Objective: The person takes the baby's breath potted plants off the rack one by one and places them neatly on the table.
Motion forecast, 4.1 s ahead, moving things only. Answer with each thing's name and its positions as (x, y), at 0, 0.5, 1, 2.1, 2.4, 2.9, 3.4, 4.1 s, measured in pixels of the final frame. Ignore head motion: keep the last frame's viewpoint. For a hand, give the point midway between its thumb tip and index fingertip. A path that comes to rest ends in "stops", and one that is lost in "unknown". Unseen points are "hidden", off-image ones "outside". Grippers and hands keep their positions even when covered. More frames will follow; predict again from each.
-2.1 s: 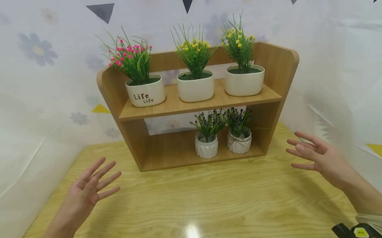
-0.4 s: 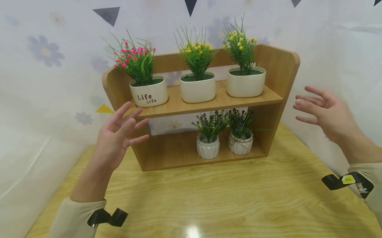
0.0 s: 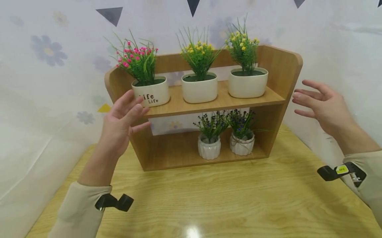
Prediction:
left hand: (138, 98) (136, 90) (135, 88) (143, 85) (145, 85) (148, 86) (149, 85) (150, 85)
right hand: (302, 89) (290, 86) (282, 90) stops

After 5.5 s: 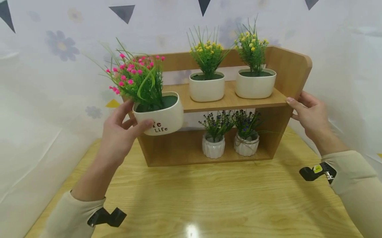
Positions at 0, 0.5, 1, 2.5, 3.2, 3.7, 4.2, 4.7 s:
pink flower plant in white oval 'Life' pot: (152, 101) (144, 128) (126, 151) (84, 173) (75, 176) stops
left hand: (145, 107) (140, 135) (123, 157) (77, 178) (68, 181) (67, 183) unknown

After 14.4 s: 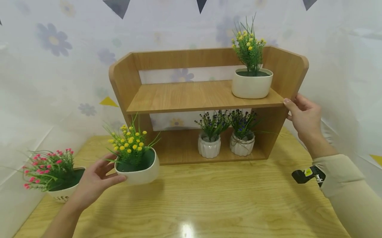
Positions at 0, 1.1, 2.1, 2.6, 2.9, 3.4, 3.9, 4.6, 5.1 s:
yellow flower plant in white oval pot: (135, 160) (123, 174) (119, 173) stops
left hand: (124, 164) (113, 177) (109, 175) (107, 177) (106, 177) (101, 187) (100, 200) (134, 188) (161, 165)

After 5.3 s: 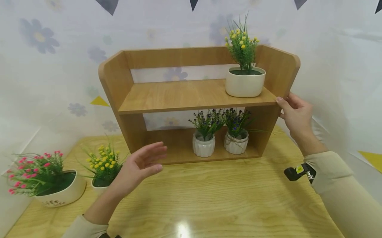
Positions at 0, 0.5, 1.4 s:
left hand: (164, 155) (185, 129) (225, 80)

